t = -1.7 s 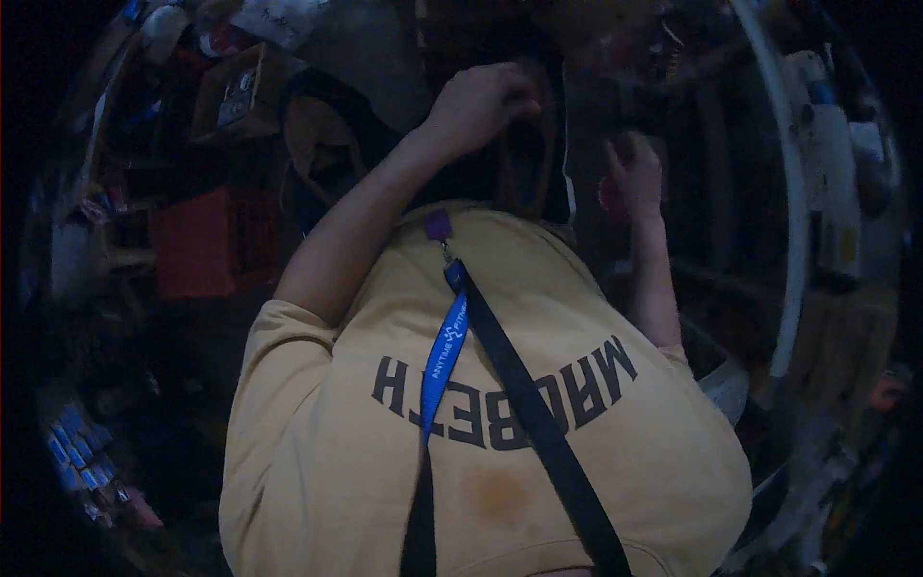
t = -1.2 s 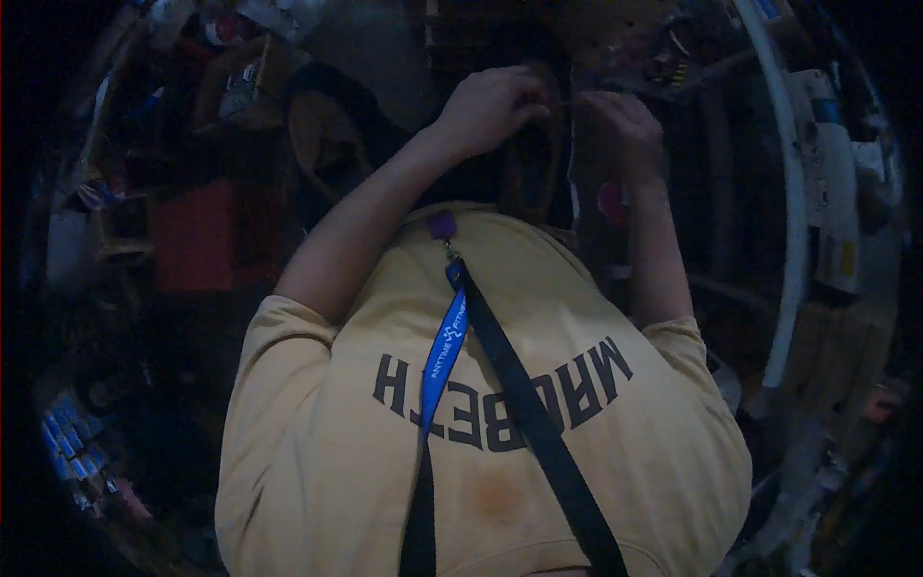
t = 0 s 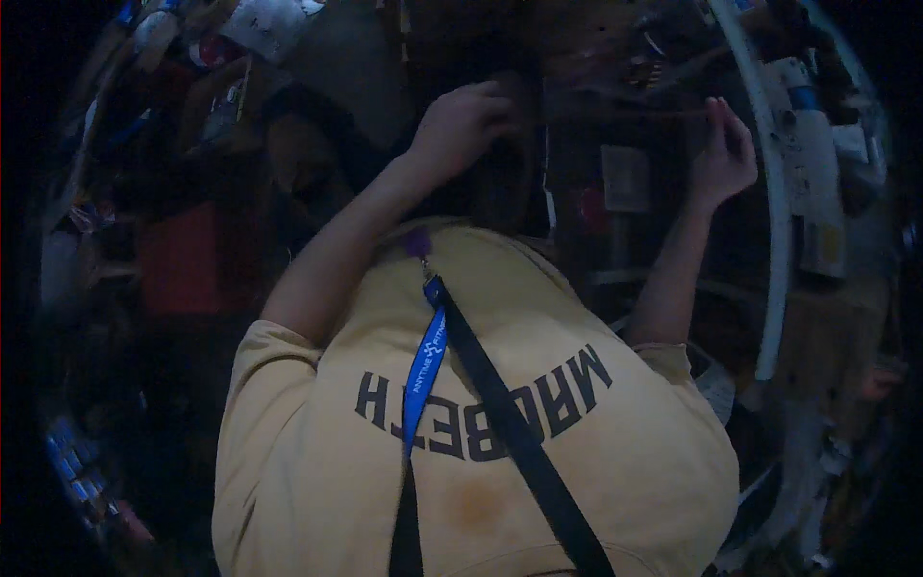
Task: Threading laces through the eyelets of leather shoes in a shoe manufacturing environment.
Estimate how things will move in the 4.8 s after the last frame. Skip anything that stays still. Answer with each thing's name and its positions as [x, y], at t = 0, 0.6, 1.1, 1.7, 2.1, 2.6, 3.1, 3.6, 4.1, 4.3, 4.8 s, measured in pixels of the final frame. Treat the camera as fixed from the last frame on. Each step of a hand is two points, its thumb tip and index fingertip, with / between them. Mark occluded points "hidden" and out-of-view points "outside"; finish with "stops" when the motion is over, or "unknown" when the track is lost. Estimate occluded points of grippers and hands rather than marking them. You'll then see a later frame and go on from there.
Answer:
brown shoelace: [620, 115] [516, 107] [528, 109] [531, 117] [508, 128] [513, 124] [518, 121] [516, 122] [545, 239] [545, 244] [525, 120]
left hand: [514, 124]/[505, 112] [512, 131]/[514, 123] [517, 126]/[519, 113] [508, 122]/[500, 116] [508, 116]/[502, 112] [511, 114]/[506, 110] [517, 113]/[510, 110] [514, 113]/[509, 113] [519, 112]/[513, 108] [519, 114]/[514, 110] [524, 108]/[516, 103]
right hand: [702, 108]/[708, 100] [517, 98]/[520, 90] [515, 107]/[515, 101] [535, 111]/[551, 97] [510, 139]/[512, 122] [517, 135]/[514, 124] [521, 135]/[517, 122] [519, 135]/[517, 125] [580, 314]/[572, 299] [580, 221]/[571, 205] [534, 104]/[531, 95]

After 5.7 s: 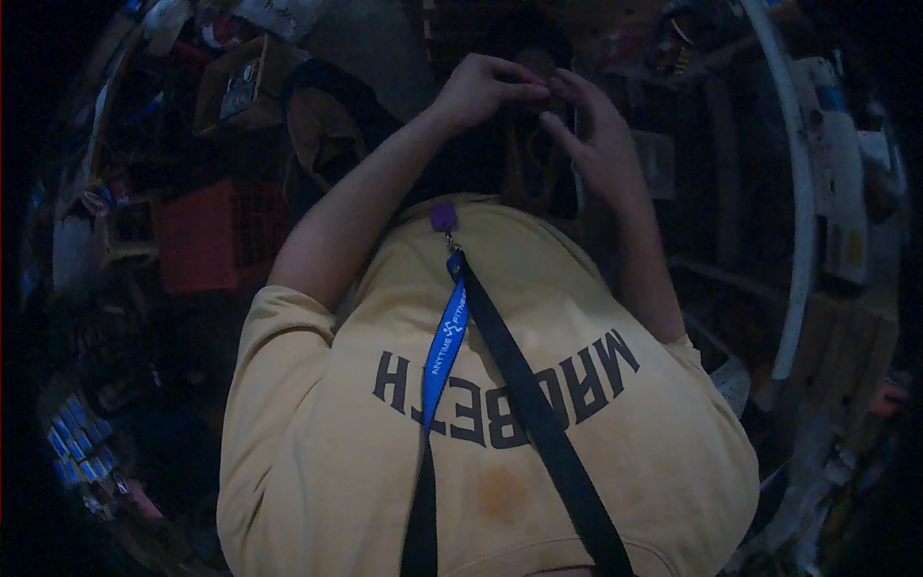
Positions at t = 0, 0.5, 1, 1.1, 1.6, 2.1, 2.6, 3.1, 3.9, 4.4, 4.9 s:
brown leather shoe: [532, 134] [537, 126] [542, 131] [541, 132] [547, 133] [551, 126] [547, 126] [544, 125] [545, 124] [539, 126] [546, 131]
brown shoelace: [538, 137] [550, 135] [584, 102] [592, 98] [609, 80] [625, 120] [641, 165] [667, 125] [671, 116] [558, 92] [555, 95]
left hand: [539, 93]/[534, 85] [541, 89]/[536, 82] [548, 107]/[544, 94] [549, 109]/[542, 95] [550, 95]/[537, 90] [559, 94]/[546, 89] [557, 91]/[543, 86] [550, 85]/[539, 86] [552, 89]/[540, 83] [547, 92]/[541, 84] [547, 97]/[541, 88]
right hand: [547, 120]/[560, 82] [555, 138]/[565, 130] [608, 96]/[614, 91] [618, 88]/[624, 83] [626, 74]/[637, 68] [622, 131]/[621, 132] [708, 176]/[696, 166] [785, 188]/[756, 176] [783, 166]/[763, 129] [561, 91]/[562, 90] [558, 94]/[557, 92]

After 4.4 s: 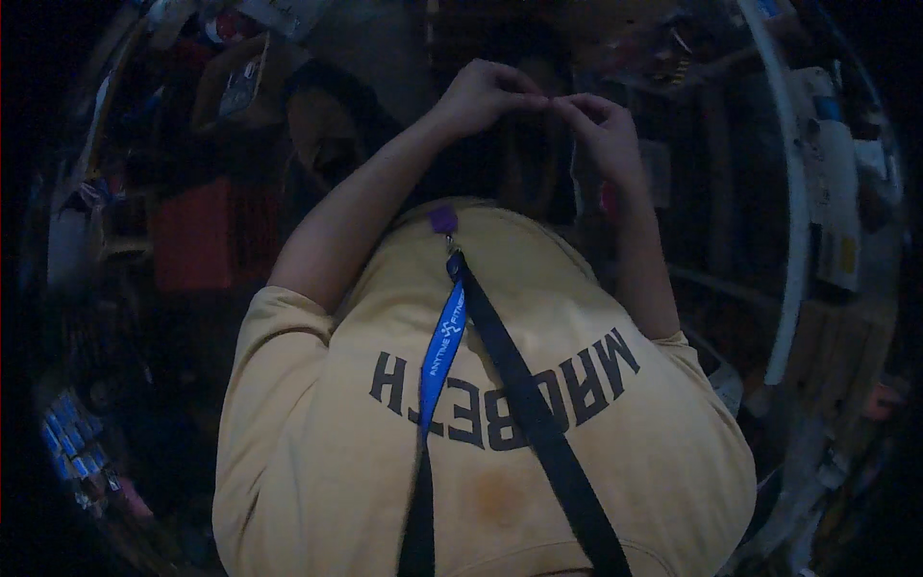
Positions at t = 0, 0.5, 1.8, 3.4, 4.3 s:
left hand: [540, 104]/[534, 96] [540, 109]/[534, 100] [543, 102]/[543, 90] [498, 73]/[500, 57] [517, 103]/[520, 92]
right hand: [554, 103]/[555, 101] [551, 106]/[550, 104] [552, 106]/[554, 91] [559, 106]/[563, 75] [549, 116]/[554, 106]

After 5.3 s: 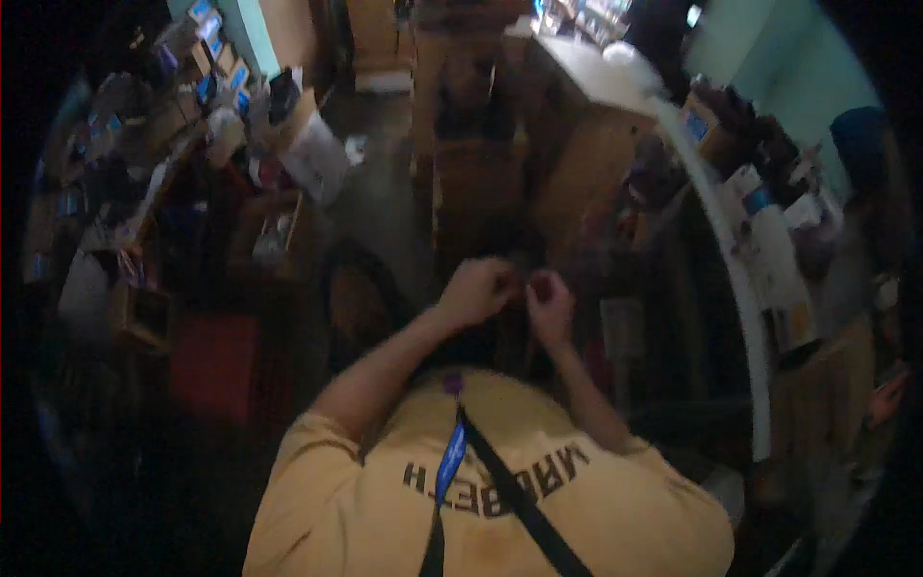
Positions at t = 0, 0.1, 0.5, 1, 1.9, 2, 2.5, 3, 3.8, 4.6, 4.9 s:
left hand: [516, 291]/[516, 277] [521, 290]/[518, 274] [519, 290]/[522, 276] [523, 287]/[526, 274] [524, 280]/[524, 270] [525, 281]/[526, 271] [523, 276]/[524, 266] [522, 276]/[525, 265] [520, 272]/[519, 265] [523, 289]/[526, 276] [523, 292]/[527, 283]
right hand: [530, 284]/[534, 276] [531, 281]/[536, 274] [536, 288]/[536, 277] [535, 280]/[536, 272] [540, 286]/[542, 279] [540, 286]/[542, 279] [540, 281]/[542, 274] [538, 284]/[543, 273] [527, 285]/[531, 269] [538, 292]/[538, 275] [539, 279]/[542, 258]

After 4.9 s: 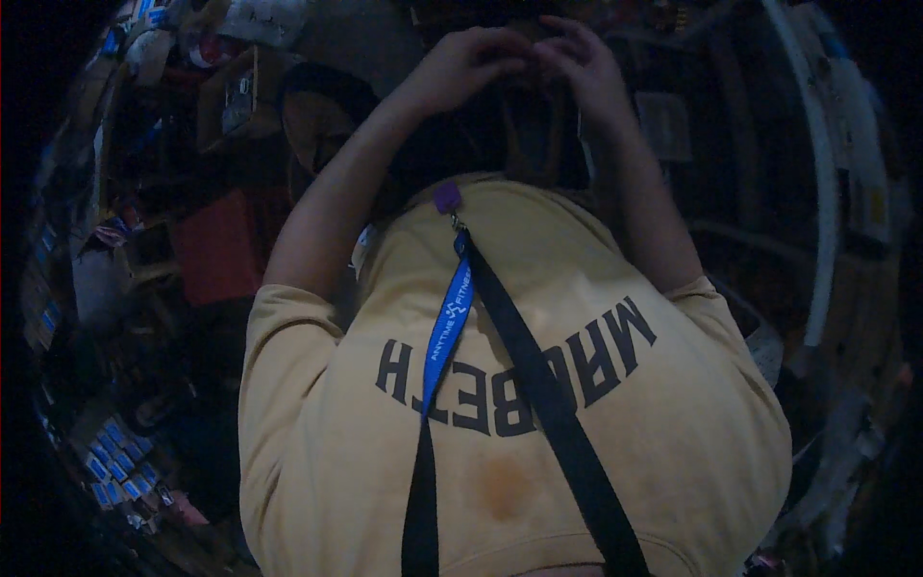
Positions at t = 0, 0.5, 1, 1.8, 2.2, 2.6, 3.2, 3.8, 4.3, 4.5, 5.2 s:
brown leather shoe: [532, 104] [532, 103] [534, 108] [539, 108] [540, 106] [541, 105] [566, 103] [552, 103] [555, 107] [563, 107] [585, 67]
brown shoelace: [534, 53] [544, 48] [540, 77] [549, 71] [549, 61] [545, 53] [562, 66] [563, 70] [573, 80] [566, 74] hidden
brown leather shoe: [319, 136] [319, 136] [319, 136] [319, 136] [319, 136] [319, 136] [319, 136] [319, 136] [319, 136] [319, 136] [350, 135]
left hand: [523, 65]/[528, 54] [526, 69]/[535, 58] [533, 77]/[537, 58] [535, 77]/[541, 59] [538, 78]/[545, 58] [532, 68]/[536, 55] [546, 63]/[545, 52] [541, 63]/[544, 45] [559, 77]/[563, 60] [556, 80]/[558, 62] [348, 108]/[334, 90]
right hand: [543, 48]/[544, 24] [553, 36]/[559, 18] [537, 92]/[545, 68] [549, 74]/[553, 59] [553, 48]/[559, 25] [545, 54]/[551, 35] [562, 71]/[567, 65] [563, 84]/[578, 46] [569, 92]/[581, 70] [570, 91]/[577, 72] [614, 74]/[605, 42]

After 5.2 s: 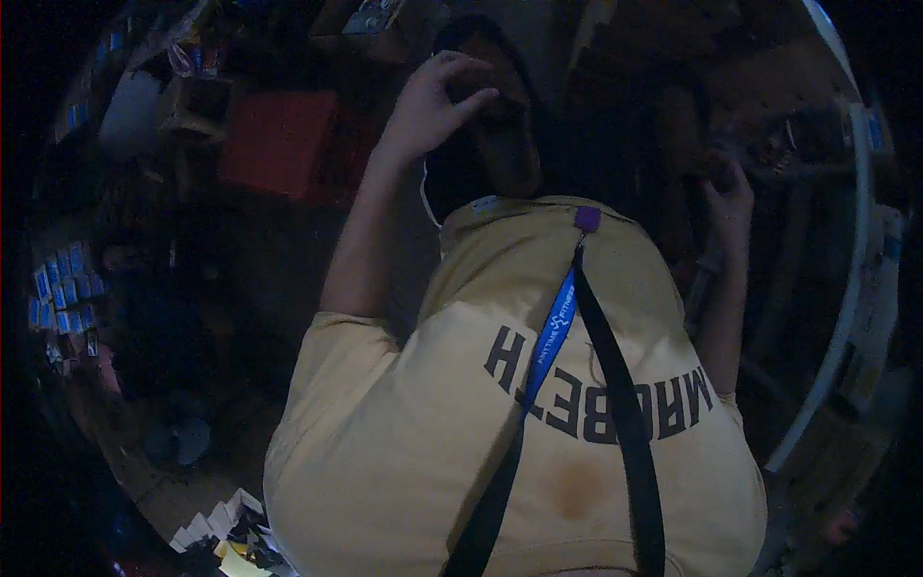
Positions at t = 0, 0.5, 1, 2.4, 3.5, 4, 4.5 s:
brown leather shoe: [682, 162] [674, 173] [668, 182] stops
brown leather shoe: [499, 118] [510, 126] [512, 126] [492, 164] [492, 167] [501, 158] [510, 165]
left hand: [493, 92]/[486, 69] [509, 106]/[504, 82] [509, 106]/[507, 86] [504, 96]/[504, 90] [496, 90]/[515, 47] [492, 92]/[524, 39] [502, 93]/[510, 55]
right hand: [701, 179]/[707, 150] [697, 180]/[704, 141] [548, 235]/[519, 206] [519, 121]/[527, 103] [512, 102]/[511, 92] [510, 89]/[496, 72] [519, 94]/[513, 82]

